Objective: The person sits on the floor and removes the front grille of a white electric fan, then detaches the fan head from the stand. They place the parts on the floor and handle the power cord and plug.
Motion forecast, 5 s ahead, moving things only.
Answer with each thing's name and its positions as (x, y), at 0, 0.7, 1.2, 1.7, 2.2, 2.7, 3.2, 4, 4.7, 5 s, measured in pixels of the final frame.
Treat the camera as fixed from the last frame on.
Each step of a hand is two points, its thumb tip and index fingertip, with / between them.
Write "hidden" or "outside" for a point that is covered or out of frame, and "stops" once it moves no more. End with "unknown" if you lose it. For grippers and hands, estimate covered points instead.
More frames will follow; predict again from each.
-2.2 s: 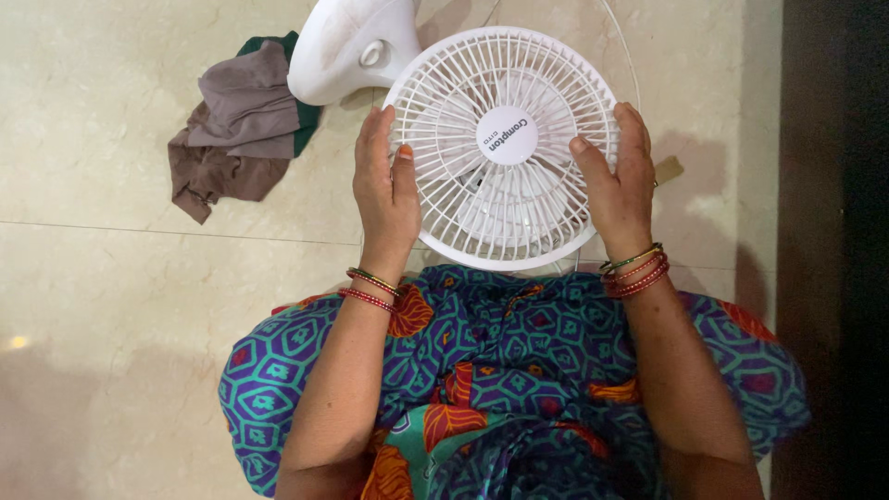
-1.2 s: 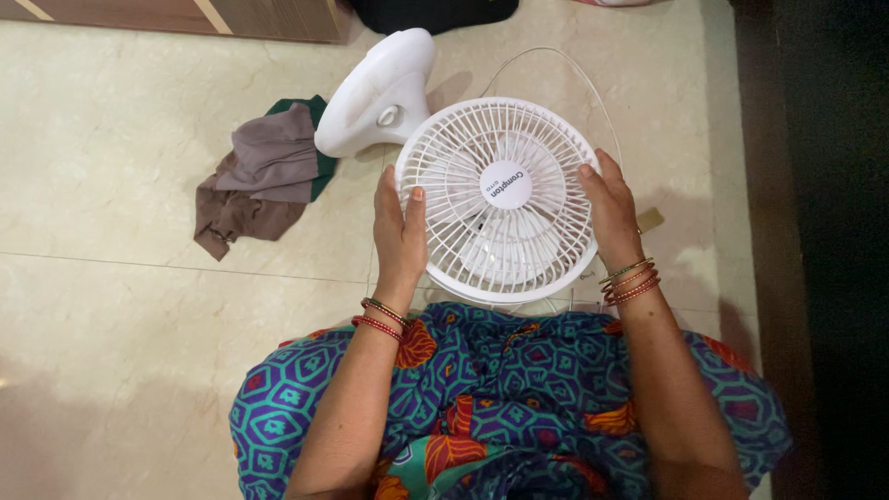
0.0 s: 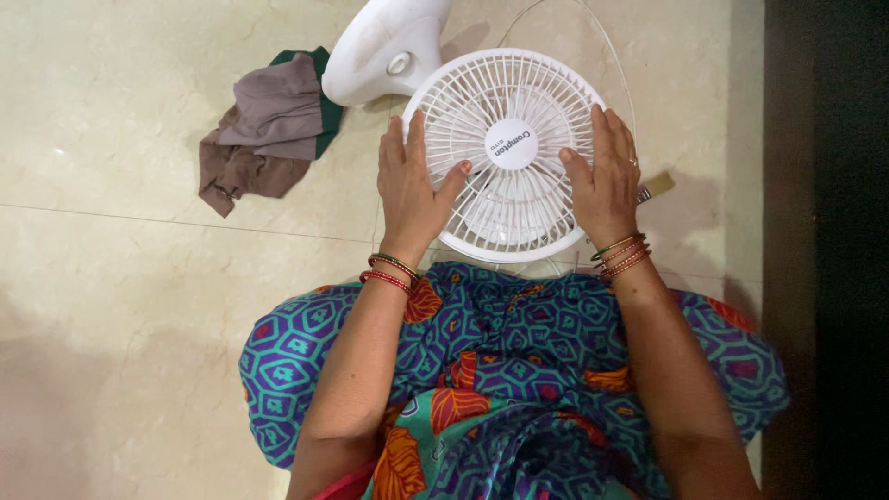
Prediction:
white electric table fan: (497, 139) (481, 128) (471, 150) (468, 150) (449, 142) (443, 131) (436, 142) (437, 132) (442, 133) (450, 137)
left hand: (466, 169)/(415, 116) (421, 145)/(412, 139) (403, 146)/(365, 127) (392, 152)/(351, 135) (360, 149)/(306, 125) (336, 123)/(297, 100) (332, 143)/(315, 134) (338, 125)/(332, 113) (343, 132)/(354, 130) (338, 132)/(359, 133)
right hand: (566, 152)/(600, 107) (580, 117)/(561, 120) (587, 117)/(553, 124) (569, 173)/(553, 166) (532, 194)/(521, 190) (516, 176)/(502, 176) (509, 176)/(488, 184) (522, 127)/(511, 113) (529, 107)/(515, 104) (531, 93)/(511, 101)

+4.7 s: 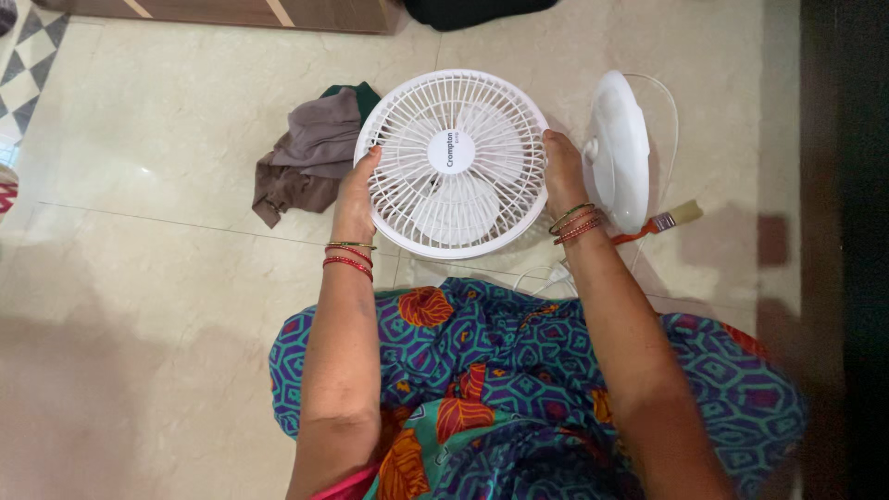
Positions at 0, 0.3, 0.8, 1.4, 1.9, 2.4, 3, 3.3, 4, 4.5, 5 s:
white electric table fan: (467, 156) (473, 159) (475, 157) (494, 165) (506, 152) (503, 156) (500, 157) (499, 155) (497, 155) (494, 147) (504, 146)
left hand: (375, 152)/(386, 151) (370, 151)/(390, 154) (363, 156)/(387, 158) (430, 237)/(444, 242) (397, 171)/(415, 180) (420, 216)/(428, 212) (441, 217)/(440, 215) (420, 211)/(450, 211) (423, 213)/(425, 201) (420, 206)/(386, 183) (562, 214)/(537, 153)
right hand: (551, 133)/(538, 131) (553, 121)/(534, 128) (531, 111)/(540, 107) (555, 189)/(587, 164) (566, 197)/(579, 182) (584, 169)/(579, 163) (581, 168)/(594, 136) (582, 160)/(595, 124) (607, 139)/(598, 128) (605, 122)/(619, 111) (556, 143)/(591, 102)

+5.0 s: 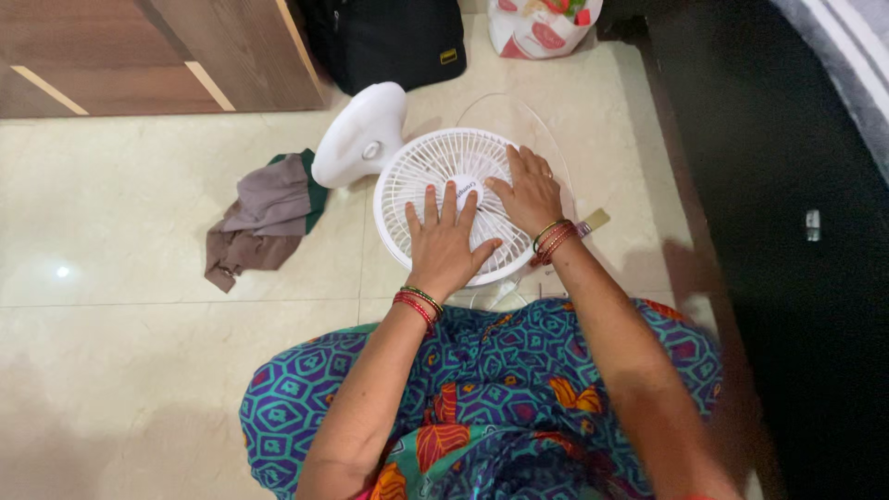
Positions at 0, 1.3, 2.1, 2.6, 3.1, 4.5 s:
white electric table fan: (442, 181) (442, 181) (444, 189) (445, 191) (435, 186) (438, 239)
left hand: (500, 241)/(472, 191) (432, 186)/(404, 148) (369, 213)/(397, 213) (372, 213)/(377, 192) (353, 209)/(367, 190) (364, 241)/(399, 231)
right hand: (488, 181)/(512, 145) (493, 192)/(519, 153) (537, 186)/(541, 169) (548, 190)/(544, 168) (546, 188)/(543, 157) (462, 237)/(453, 120)

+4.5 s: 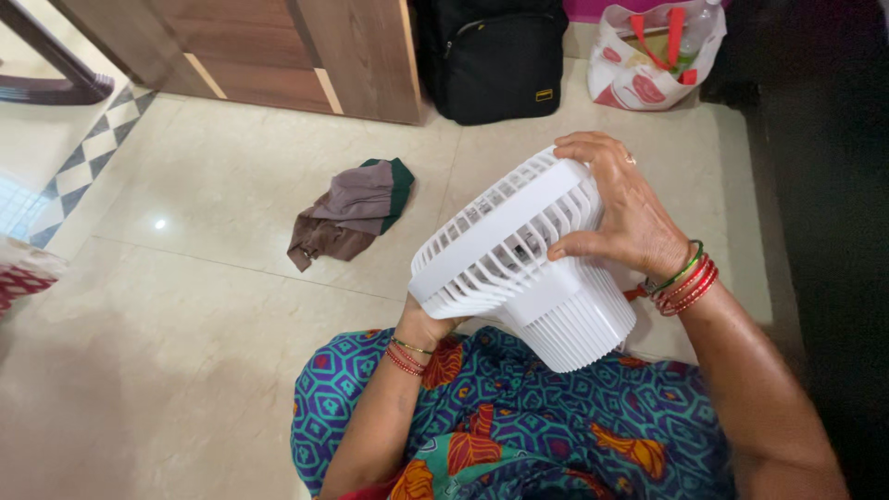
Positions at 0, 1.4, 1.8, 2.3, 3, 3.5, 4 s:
white electric table fan: (525, 257) (515, 202) (526, 197) (527, 196) (488, 194) (465, 189) (480, 191)
left hand: (445, 253)/(478, 249) (456, 242)/(426, 210) (493, 167)/(429, 113) (486, 165)/(436, 121) (427, 169)/(393, 150) (373, 214)/(385, 213) (383, 228)/(383, 230)
right hand: (551, 258)/(563, 152) (546, 111)/(549, 83) (544, 106)/(548, 83) (603, 244)/(603, 200) (523, 244)/(539, 213) (515, 183)/(498, 155) (548, 192)/(529, 160)

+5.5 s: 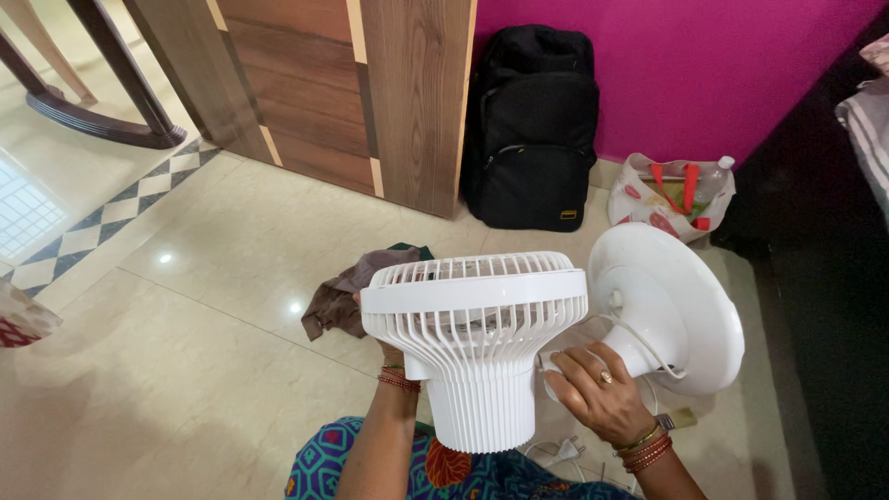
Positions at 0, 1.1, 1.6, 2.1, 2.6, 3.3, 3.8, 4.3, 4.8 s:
white electric table fan: (497, 333) (504, 321) (512, 329) (530, 313) (548, 294) (533, 315) (528, 325) (528, 335) (525, 338)
left hand: (373, 289)/(400, 265) (372, 304)/(399, 281) (378, 317)/(408, 293) (388, 314)/(422, 311) (396, 313)/(423, 308) (428, 345)/(449, 345) (462, 373)/(479, 387) (484, 399)/(489, 415) (485, 402)/(490, 418)
right hand: (560, 384)/(554, 373) (591, 374)/(565, 346) (593, 364)/(572, 340) (586, 349)/(589, 310) (607, 334)/(611, 283) (588, 327)/(574, 291) (580, 309)/(559, 291) (575, 308)/(554, 295) (547, 299)/(543, 293)

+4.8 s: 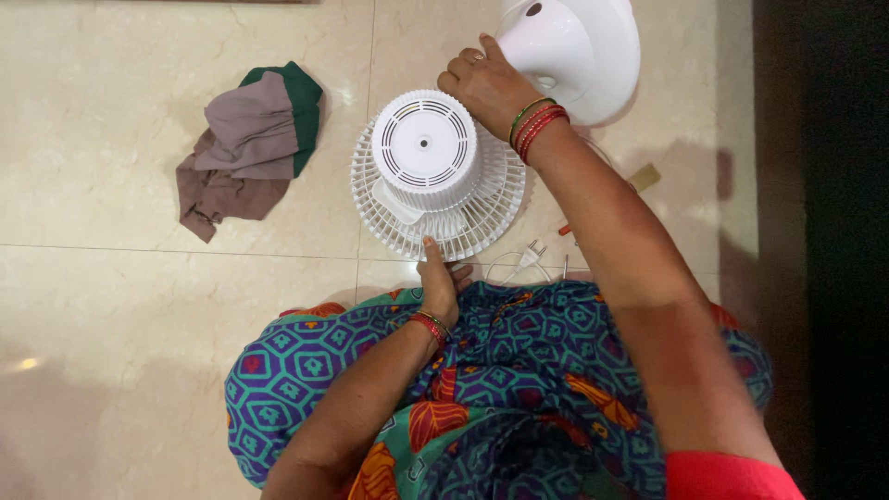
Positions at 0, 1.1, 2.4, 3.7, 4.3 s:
left hand: (427, 239)/(442, 247) (342, 156)/(354, 167) (336, 148)/(353, 170) (451, 231)/(457, 222) (487, 260)/(467, 259)
right hand: (461, 94)/(455, 86) (522, 188)/(514, 196) (518, 188)/(505, 191) (590, 231)/(578, 228) (579, 229)/(575, 223)

